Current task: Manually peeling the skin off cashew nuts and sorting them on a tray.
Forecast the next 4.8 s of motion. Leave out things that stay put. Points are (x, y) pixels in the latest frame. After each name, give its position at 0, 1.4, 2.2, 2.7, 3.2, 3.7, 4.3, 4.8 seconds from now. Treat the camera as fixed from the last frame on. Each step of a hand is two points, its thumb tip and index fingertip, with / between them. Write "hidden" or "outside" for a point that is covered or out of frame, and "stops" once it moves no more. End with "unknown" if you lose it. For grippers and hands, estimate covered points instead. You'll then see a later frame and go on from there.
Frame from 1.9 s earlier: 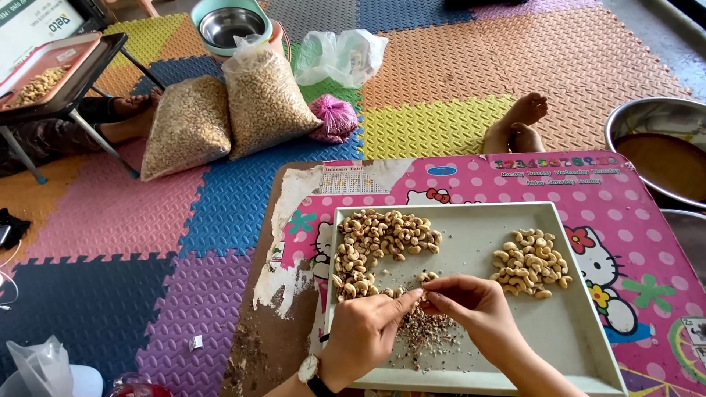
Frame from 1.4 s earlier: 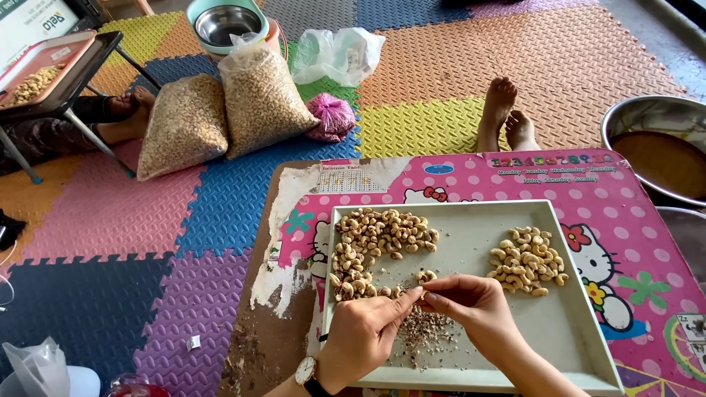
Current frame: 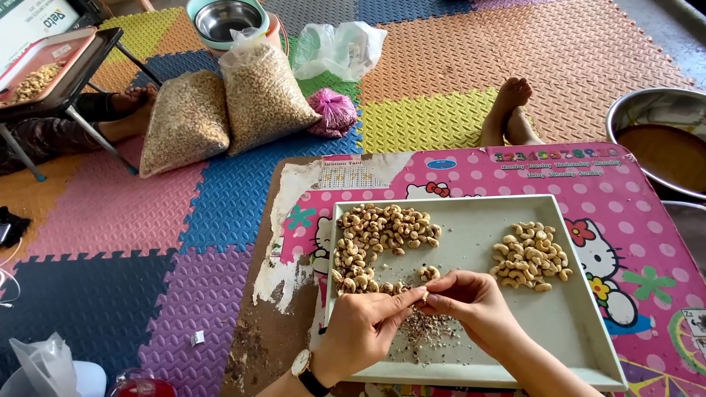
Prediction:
right hand: (434, 300)/(431, 292) (439, 293)/(429, 282) (437, 299)/(430, 285) (431, 304)/(440, 306) stops

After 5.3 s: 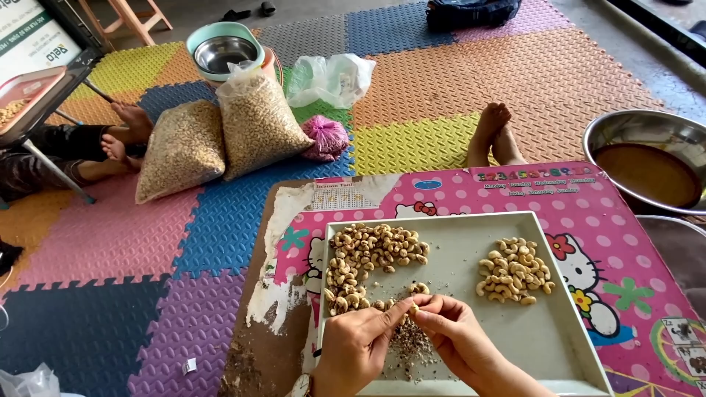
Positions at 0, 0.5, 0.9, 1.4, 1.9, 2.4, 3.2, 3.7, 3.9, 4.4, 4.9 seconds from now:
right hand: (422, 317)/(432, 320) (422, 316)/(430, 319) (421, 319)/(424, 310) (420, 319)/(417, 302) (421, 320)/(417, 298) (419, 322)/(417, 298) (420, 316)/(411, 291) stops

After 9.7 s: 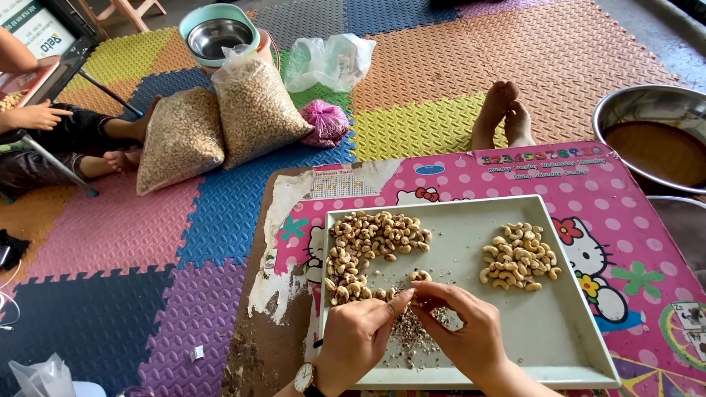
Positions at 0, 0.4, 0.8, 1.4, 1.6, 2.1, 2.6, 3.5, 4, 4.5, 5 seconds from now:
cashew nut: (415, 298) (415, 295) (417, 298) (418, 295) (414, 296) (420, 303) (423, 304) (492, 258) hidden hidden hidden
small black-handled peeling knife: (365, 324) (371, 326) (373, 326) (365, 322) (368, 326) (368, 331) (275, 323) (329, 279) (344, 260) (374, 314) (369, 322)
left hand: (395, 311)/(412, 288) (397, 318)/(410, 289) (394, 320)/(411, 289) (392, 314)/(407, 285) (395, 319)/(411, 287) (397, 321)/(409, 289) (286, 321)/(274, 294) (356, 268)/(363, 255) (367, 242)/(367, 254) (404, 309)/(407, 297) (392, 317)/(403, 281)
right hand: (417, 312)/(416, 283) (417, 312)/(418, 280) (416, 310)/(416, 283) (420, 310)/(417, 288) (419, 312)/(417, 298) (430, 306)/(417, 293) (429, 305)/(418, 297) (502, 271)/(493, 259) (498, 267)/(489, 253) (418, 306)/(403, 297) (428, 296)/(413, 295)

